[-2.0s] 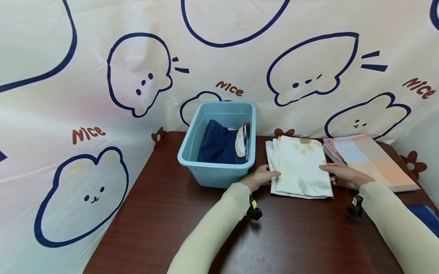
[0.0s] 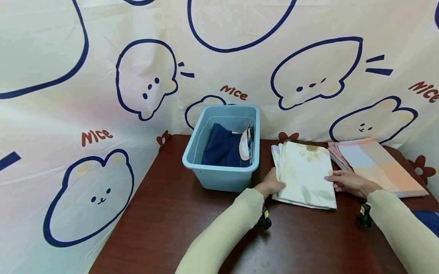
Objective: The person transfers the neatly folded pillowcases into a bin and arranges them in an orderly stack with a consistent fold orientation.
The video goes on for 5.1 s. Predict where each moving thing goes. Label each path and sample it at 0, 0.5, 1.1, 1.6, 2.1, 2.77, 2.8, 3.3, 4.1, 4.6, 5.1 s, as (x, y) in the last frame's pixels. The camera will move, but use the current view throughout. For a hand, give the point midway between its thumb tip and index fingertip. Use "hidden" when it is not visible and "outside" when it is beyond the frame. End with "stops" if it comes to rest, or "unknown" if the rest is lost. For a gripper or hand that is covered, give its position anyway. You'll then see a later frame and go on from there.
white floral folded pillowcase: (305, 174) (304, 174) (303, 174) (308, 174) (313, 172) (316, 167) (316, 167) (320, 166) (320, 160) (317, 158) (314, 153)
left hand: (277, 175) (274, 174) (274, 173) (279, 173) (282, 173) (284, 168) (285, 168) (289, 167) (290, 160) (287, 157) (284, 152)
right hand: (321, 178) (322, 179) (321, 178) (327, 174) (329, 168) (331, 164) (331, 164) (335, 162) (336, 156) (342, 158) (332, 148)

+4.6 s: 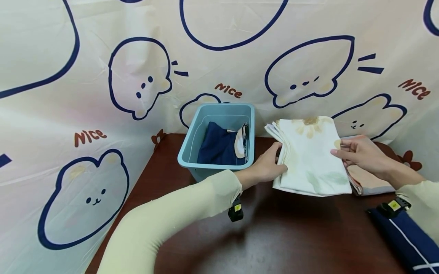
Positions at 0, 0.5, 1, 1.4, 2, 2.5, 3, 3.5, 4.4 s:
white floral folded pillowcase: (310, 155) (308, 150) (299, 146) (293, 144) (286, 141) (275, 137) (265, 136) (258, 133) (240, 125)
left hand: (281, 155) (278, 150) (269, 145) (263, 144) (256, 139) (246, 136) (238, 133) (232, 131) (215, 123)
right hand: (335, 155) (325, 146) (318, 143) (313, 142) (305, 137) (294, 134) (284, 131) (277, 127) (259, 120)

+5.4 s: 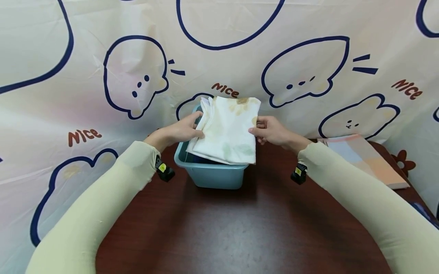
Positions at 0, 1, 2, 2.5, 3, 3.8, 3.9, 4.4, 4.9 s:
white floral folded pillowcase: (226, 129) (219, 126) (217, 131) (221, 132) (219, 135) (221, 148) (220, 148) (221, 148) (233, 149)
left hand: (202, 126) (196, 124) (196, 131) (196, 134) (196, 134) (201, 139) (201, 139) (201, 138) (203, 135)
right hand: (244, 127) (236, 125) (233, 131) (234, 134) (235, 136) (231, 133) (231, 133) (231, 132) (236, 132)

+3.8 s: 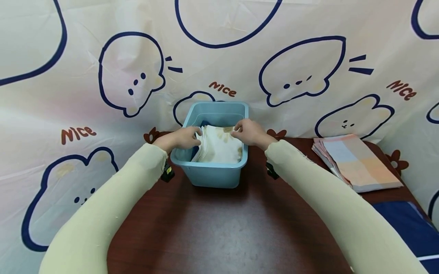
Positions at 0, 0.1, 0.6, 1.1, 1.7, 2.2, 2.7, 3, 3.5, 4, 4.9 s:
left hand: (198, 138) (198, 138) (198, 137) (200, 134) (208, 133) (217, 137) (223, 136) (229, 138) (241, 145) (251, 154) (264, 169)
right hand: (228, 132) (228, 132) (229, 131) (233, 131) (237, 135) (245, 142) (259, 149) (267, 154) (279, 158) (291, 161) (315, 162)

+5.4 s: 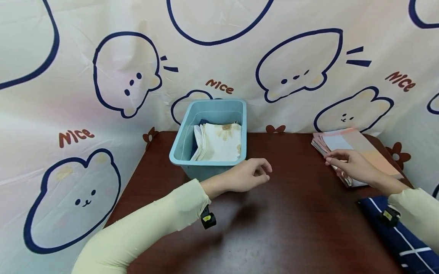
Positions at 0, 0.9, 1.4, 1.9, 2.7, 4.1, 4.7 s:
navy folded pillowcase with white stripes: (402, 237) (402, 237) (402, 237) (402, 237) hidden (341, 224) (346, 233)
left hand: (266, 176) (267, 186) (268, 191) (270, 198) (270, 202) (279, 208) (284, 208)
right hand: (322, 159) (339, 187) (347, 195) (358, 201) unknown

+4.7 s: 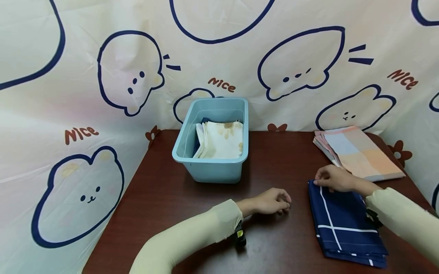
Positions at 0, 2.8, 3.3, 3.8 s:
navy folded pillowcase with white stripes: (345, 222) (327, 209) stops
left hand: (286, 205) (298, 202) (299, 207) (297, 206)
right hand: (310, 183) (332, 197) (333, 200) (341, 202)

